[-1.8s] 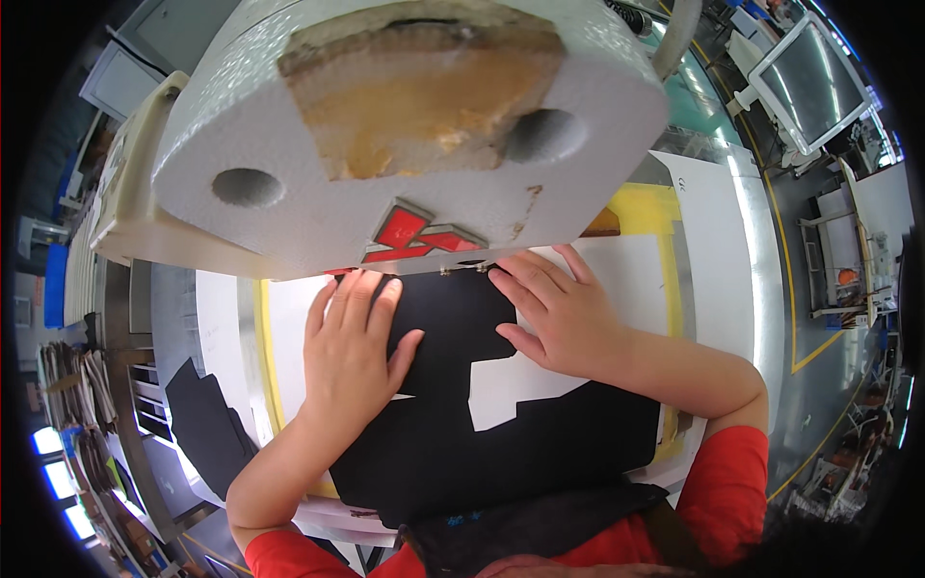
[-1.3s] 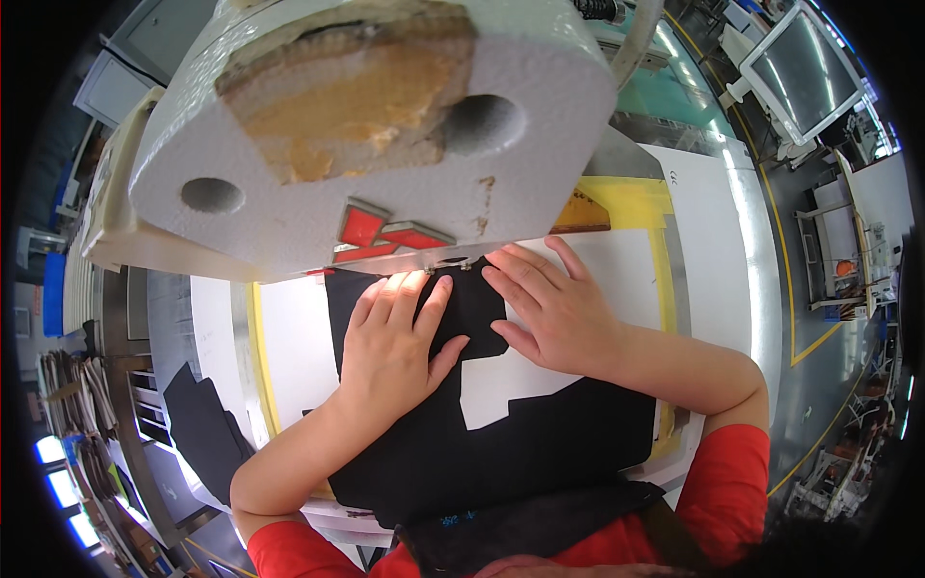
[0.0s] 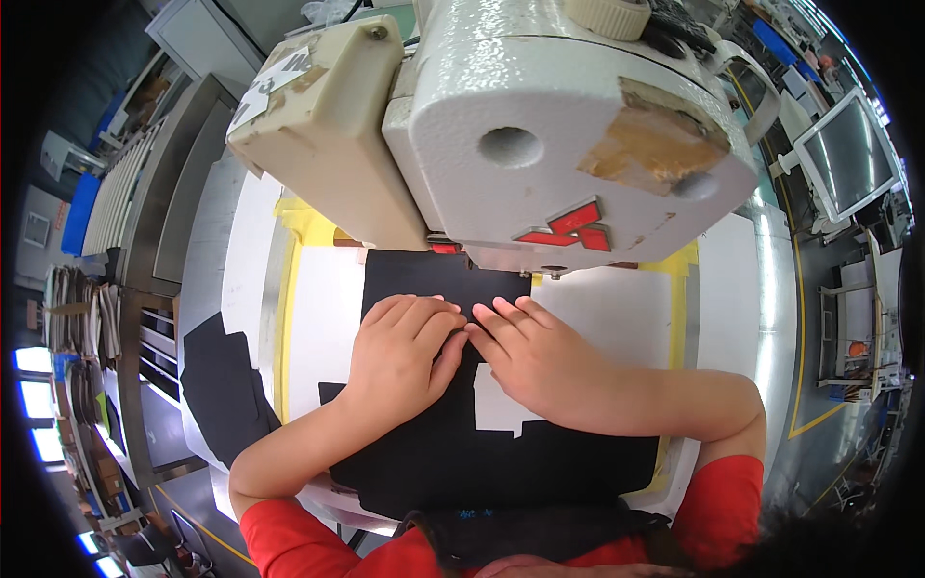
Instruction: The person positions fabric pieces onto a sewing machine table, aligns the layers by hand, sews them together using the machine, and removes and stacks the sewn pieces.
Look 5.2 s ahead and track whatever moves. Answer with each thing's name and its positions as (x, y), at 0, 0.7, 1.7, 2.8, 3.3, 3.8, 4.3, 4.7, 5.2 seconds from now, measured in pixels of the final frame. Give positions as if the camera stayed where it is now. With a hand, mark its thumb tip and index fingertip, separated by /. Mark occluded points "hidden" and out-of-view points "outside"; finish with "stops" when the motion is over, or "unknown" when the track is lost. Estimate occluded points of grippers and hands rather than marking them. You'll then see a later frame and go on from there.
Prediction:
black sewn fabric panel: (441, 296) (540, 312) (536, 327) (538, 326) (559, 318) (545, 330) (539, 331) stops
left hand: (454, 336)/(460, 319) (449, 393)/(449, 388) (464, 300)/(510, 308) (462, 300)/(511, 302) (515, 334)/(515, 326) (518, 338)/(512, 308) (507, 337)/(505, 308) stops
right hand: (497, 369)/(476, 327) (540, 390)/(521, 356) (526, 450)/(506, 423) (609, 355)/(617, 358) (623, 359)/(616, 358) (586, 393)/(587, 368) (583, 393)/(583, 371) (591, 382)/(590, 371) (589, 379)/(593, 372)

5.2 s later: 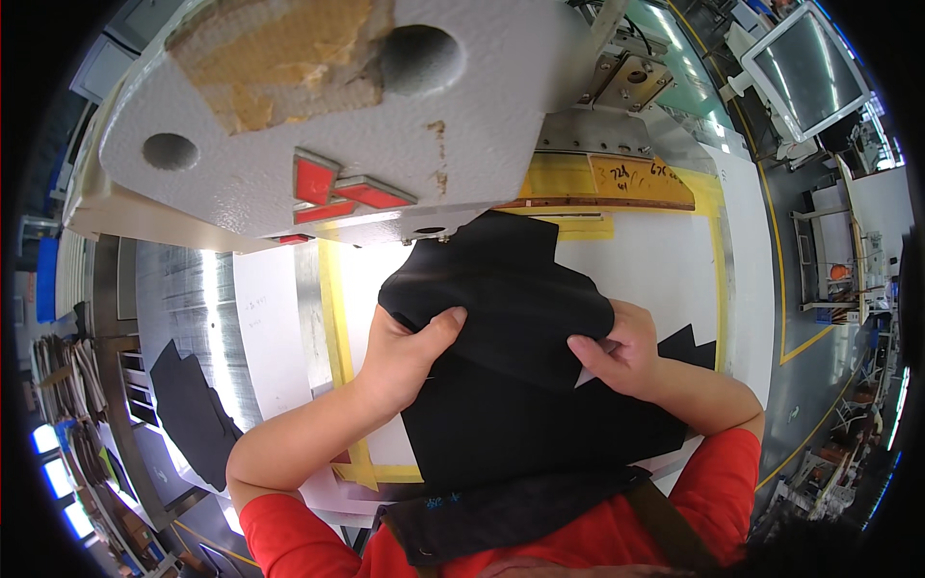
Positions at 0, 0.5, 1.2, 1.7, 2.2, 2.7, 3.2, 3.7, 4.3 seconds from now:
black sewn fabric panel: (496, 296) (508, 285) (774, 351) (772, 383) hidden hidden hidden hidden hidden
stack of black notched fabric panels: (542, 431) (542, 431) (585, 413) (580, 405) (642, 432) (489, 430) stops
black fabric piece: hidden hidden hidden hidden hidden (186, 440) (179, 419) (334, 334) (518, 222)
left hand: (461, 309)/(457, 274) (455, 301)/(465, 277) (491, 385)/(519, 343) (599, 369)/(611, 331) (634, 456)/(637, 429) (283, 401)/(250, 382) (198, 379)/(203, 386) (331, 290)/(342, 296) (487, 329)/(488, 264)
right hand: (566, 340)/(569, 332) (594, 294)/(585, 309) (839, 369)/(831, 352) (779, 404)/(773, 403) (742, 429)/(730, 430) (631, 298)/(630, 297) (434, 315)/(418, 303) (414, 330)/(396, 323) (557, 277)/(552, 230)

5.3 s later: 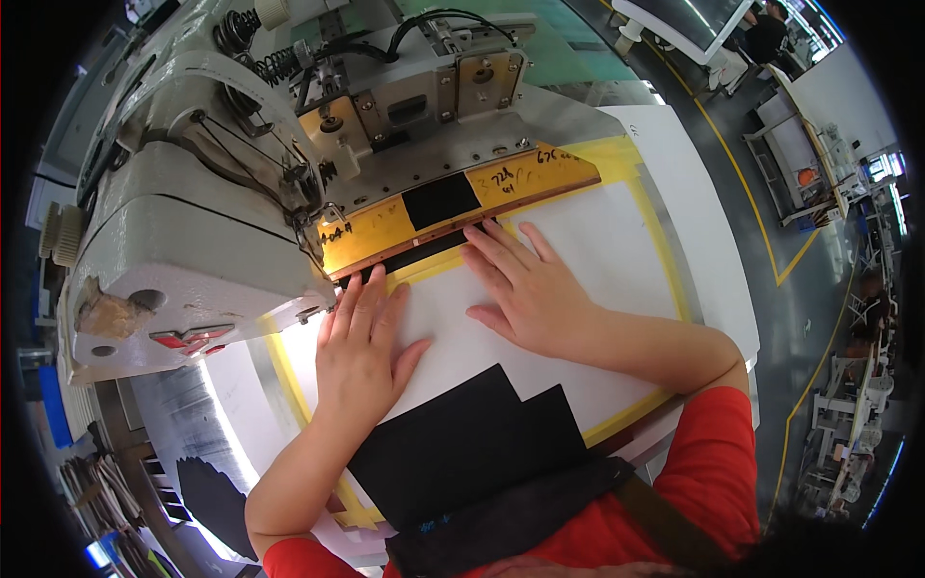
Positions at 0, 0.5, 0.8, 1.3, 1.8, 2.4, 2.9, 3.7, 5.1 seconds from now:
black fabric piece: (431, 238) (432, 245) (429, 243) (443, 205) stops
black notched fabric panel: (465, 445) (465, 445) (465, 445) (468, 448) (469, 403) (445, 326) (447, 326) (447, 326) (438, 319)
left hand: (421, 341)/(397, 283) (424, 343)/(399, 289) (419, 340)/(392, 291) (433, 455)/(416, 425) (430, 359)/(420, 350) (424, 352)/(400, 314) (425, 348)/(389, 294) stops
right hand: (472, 314)/(469, 249) (484, 309)/(481, 246) (482, 304)/(477, 248) (486, 435)/(475, 420) (472, 342)/(458, 316) (399, 266)/(423, 256) (400, 264)/(420, 256) (407, 261)/(433, 247) (453, 315)/(433, 269)

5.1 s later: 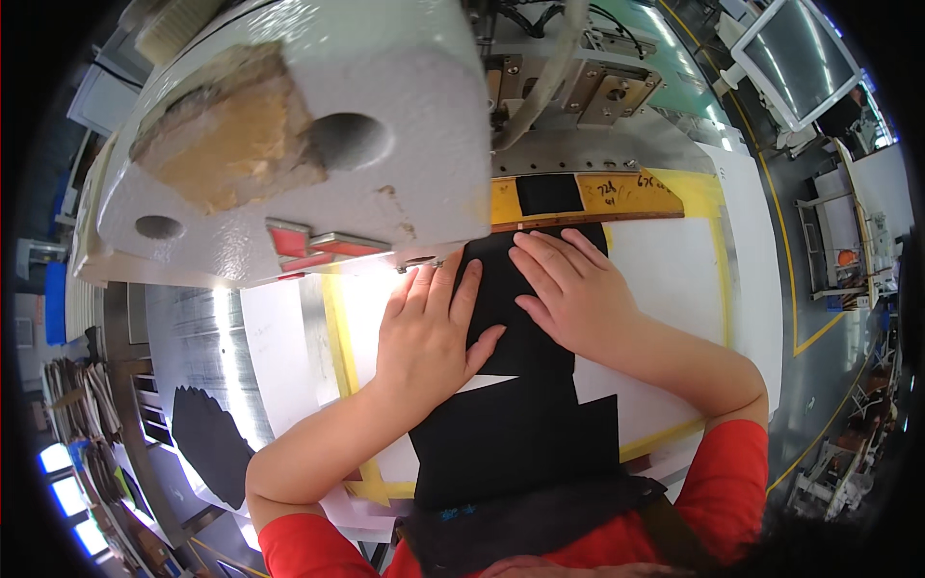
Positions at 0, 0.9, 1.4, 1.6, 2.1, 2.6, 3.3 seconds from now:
left hand: (488, 327)/(472, 262) (493, 327)/(474, 260) (487, 326)/(473, 260) (489, 326)/(475, 260) (473, 324)/(457, 258) (466, 319)/(445, 262) (505, 318)/(492, 257)
right hand: (521, 302)/(516, 252) (529, 299)/(522, 251) (529, 300)/(517, 251) (531, 302)/(520, 251) (521, 299)/(507, 251) (528, 300)/(519, 251) (561, 298)/(554, 248)

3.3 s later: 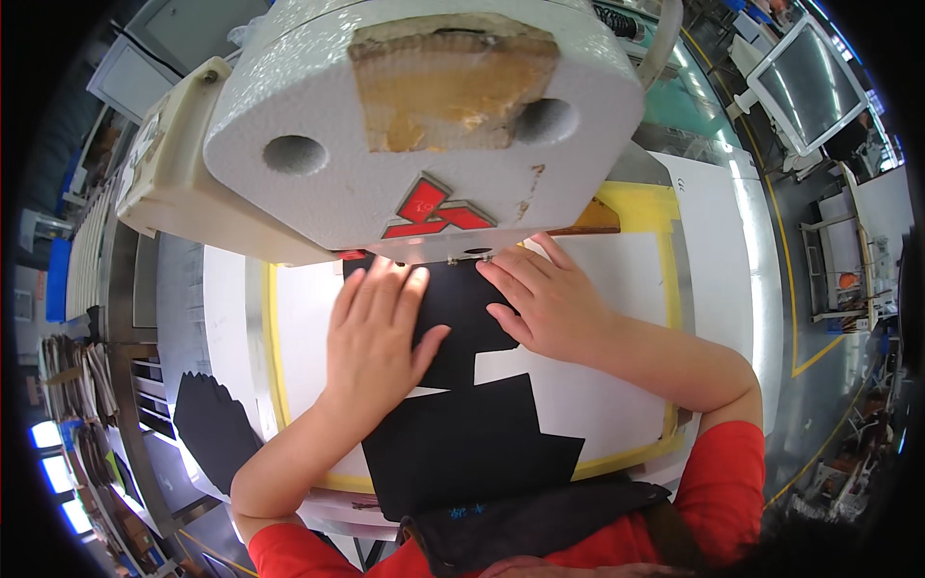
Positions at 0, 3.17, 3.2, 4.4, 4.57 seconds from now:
black notched fabric panel: (451, 315) (608, 278) (622, 269) hidden hidden
black fabric piece: hidden (491, 397) (502, 393) (511, 397) (474, 413)
left hand: (437, 326)/(422, 271) (452, 344)/(435, 328) (449, 340)/(432, 326) (441, 352)/(431, 344) (398, 331)/(395, 329)
right hand: (492, 311)/(486, 264) (647, 304)/(633, 263) (677, 299)/(672, 262) (650, 353)/(658, 326) (567, 376)/(555, 340)

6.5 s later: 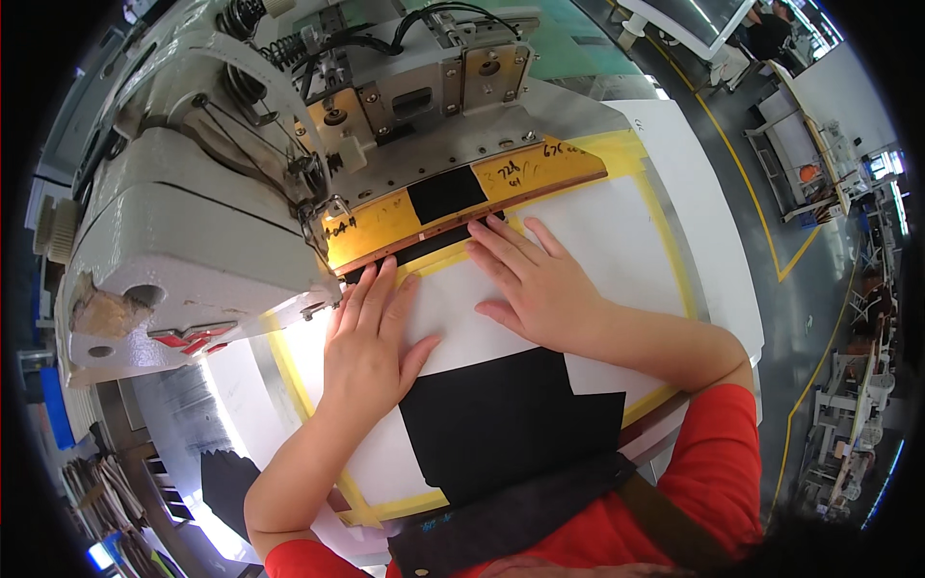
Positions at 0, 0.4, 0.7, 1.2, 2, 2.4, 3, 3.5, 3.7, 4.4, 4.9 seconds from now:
black fabric piece: (431, 238) (429, 238) (429, 245) (437, 201) stops
black notched fabric panel: (509, 420) (509, 420) (509, 420) (509, 417) (460, 322) (460, 318) (452, 318) (457, 304) (447, 307) stops
left hand: (433, 338)/(410, 277) (428, 338)/(404, 282) (431, 340)/(408, 282) (463, 387)/(460, 357) (425, 347)/(408, 318) (435, 347)/(399, 295) (429, 340)/(393, 285) (427, 343)/(392, 286) (423, 343)/(393, 284) (434, 346)/(398, 286) (438, 342)/(400, 284)
right hand: (484, 306)/(476, 243) (486, 307)/(478, 248) (491, 305)/(483, 247) (558, 424)/(548, 387) (416, 264)/(434, 253) (408, 259)/(433, 249) (402, 257)/(430, 244) (502, 223)/(531, 210) (484, 302)/(480, 250) (453, 321)/(428, 261) (459, 315)/(438, 263)

